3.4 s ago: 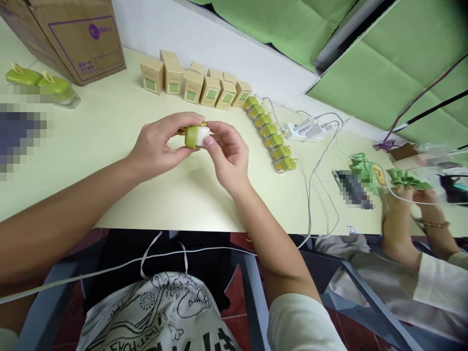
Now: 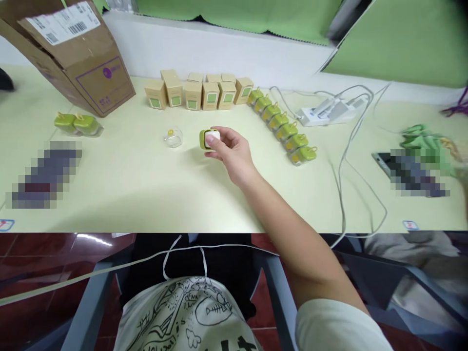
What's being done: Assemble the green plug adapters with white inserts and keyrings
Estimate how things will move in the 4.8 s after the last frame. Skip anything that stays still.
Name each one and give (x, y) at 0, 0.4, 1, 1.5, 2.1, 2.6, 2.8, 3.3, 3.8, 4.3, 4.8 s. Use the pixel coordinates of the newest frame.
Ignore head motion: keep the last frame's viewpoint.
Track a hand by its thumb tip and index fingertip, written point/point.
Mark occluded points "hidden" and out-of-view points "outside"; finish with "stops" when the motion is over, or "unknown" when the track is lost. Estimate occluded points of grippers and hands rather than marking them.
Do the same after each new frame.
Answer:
green cap with yellow loop: (204, 139) (201, 141) (200, 165) (197, 160) (209, 144) (209, 142) (209, 147) (203, 143) (198, 146) (199, 148) (207, 144)
white insert: (213, 138) (207, 140) (201, 159) (204, 161) (216, 144) (218, 143) (217, 142) (213, 142) (205, 144) (203, 144) (200, 141)
right hand: (203, 135)/(209, 132) (205, 135)/(208, 134) (200, 155)/(196, 151) (195, 168)/(193, 151) (197, 150)/(208, 136) (201, 148)/(209, 135) (201, 149)/(204, 136) (205, 141)/(204, 137) (203, 146)/(206, 136) (203, 143)/(207, 137) (199, 145)/(202, 140)

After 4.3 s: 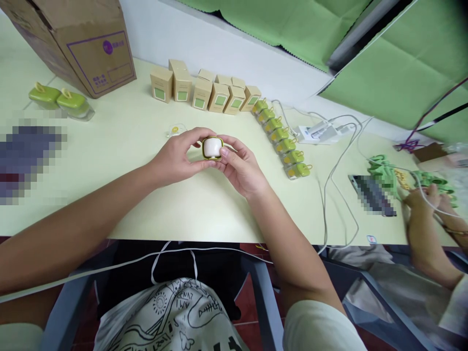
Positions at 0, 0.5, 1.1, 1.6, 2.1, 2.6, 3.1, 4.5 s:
green cap with yellow loop: (207, 150) (216, 148) (229, 144) (222, 146) (217, 150) (212, 149) (217, 145) (227, 145)
white insert: (212, 147) (209, 144) (223, 139) (213, 144) (208, 151) (203, 152) hidden hidden
clear plastic cover: (176, 131) (176, 131) (177, 132) (200, 148) (202, 155) (199, 155) (206, 150) (219, 151)
left hand: (210, 163)/(217, 141) (219, 159)/(211, 142) (186, 138)/(177, 113) (193, 157)/(204, 140) (198, 164)/(211, 149) (203, 162)/(215, 145) (207, 160)/(216, 141) (211, 154)/(211, 144)
right hand: (217, 148)/(216, 140) (212, 149)/(211, 142) (224, 139)/(226, 142) (211, 151)/(220, 138) (205, 153)/(214, 147) (203, 157)/(207, 146) (212, 148)/(206, 145) (214, 151)/(220, 144)

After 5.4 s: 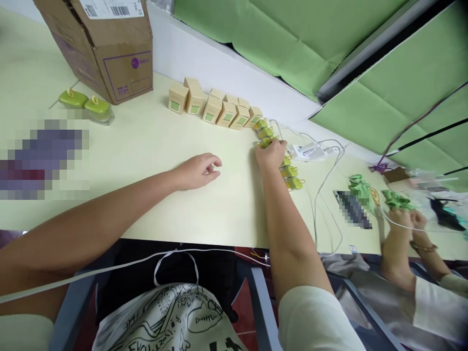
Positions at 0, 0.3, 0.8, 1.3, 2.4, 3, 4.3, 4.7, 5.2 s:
assembled green and clear unit: (294, 183) (294, 183) (288, 186) (271, 154) stops
green cap with yellow loop: (97, 105) (97, 105) (97, 105) (97, 105) (97, 105) hidden (218, 155) (215, 149) (213, 148)
clear plastic cover: (103, 117) (103, 117) (103, 117) (103, 117) (103, 117) hidden (220, 166) (236, 157) (241, 155)
left hand: (218, 172)/(219, 170) (217, 174)/(218, 174) (218, 176)/(217, 178) (217, 177)/(216, 179) (216, 178)/(214, 180) (139, 115)/(132, 90) (214, 149)/(214, 144) (209, 141)/(204, 136) (209, 141)/(202, 138)
right hand: (261, 149)/(266, 144) (264, 148)/(278, 139) (283, 187)/(295, 187) (266, 159)/(275, 152) (249, 155)/(255, 148) (226, 161)/(227, 153) (205, 166)/(209, 152) (231, 154)/(232, 142) (239, 162)/(237, 166)

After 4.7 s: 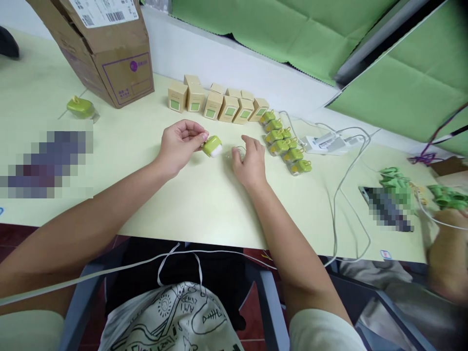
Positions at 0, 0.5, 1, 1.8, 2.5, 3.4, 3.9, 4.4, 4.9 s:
green cap with yellow loop: (211, 145) (210, 143) (211, 145) (214, 148) (211, 155) (204, 150) stops
white insert: (216, 151) (216, 149) (216, 149) (218, 154) (218, 157) (223, 156) (224, 155) (226, 154) (222, 153)
left hand: (207, 137)/(201, 132) (207, 137)/(200, 134) (208, 138)/(201, 135) (213, 143)/(208, 138) (211, 163)/(224, 153) (209, 162)/(209, 146) (204, 163)/(211, 149) stops
right hand: (234, 150)/(235, 137) (241, 158)/(239, 162) (228, 160)/(219, 153) (213, 147)/(209, 155) (204, 159)/(210, 159) (216, 159)/(223, 153) (218, 162)/(220, 151) (222, 162)/(220, 151) (221, 163)/(221, 149)

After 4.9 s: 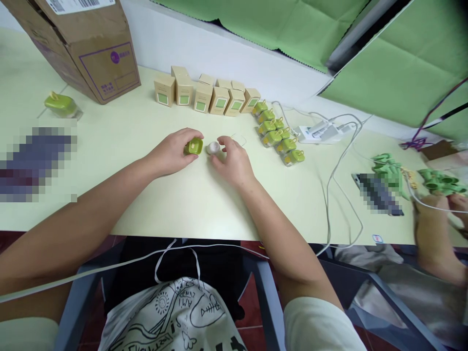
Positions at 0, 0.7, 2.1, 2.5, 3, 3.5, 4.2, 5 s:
green cap with yellow loop: (195, 146) (196, 149) (207, 140) (209, 145) (211, 143) (208, 138) (209, 143) (206, 147)
left hand: (195, 156)/(203, 143) (197, 157)/(205, 145) (211, 156)/(208, 131) (206, 158)/(212, 135) (207, 158)/(215, 137) (215, 154)/(213, 137) (210, 159)/(214, 141) (202, 154)/(212, 137)
right hand: (214, 157)/(213, 143) (212, 155)/(205, 142) (213, 136)/(210, 143) (214, 137)/(215, 138) (213, 140)/(214, 141) (213, 140)/(215, 139) (212, 139)/(211, 146) (206, 142)/(203, 144)

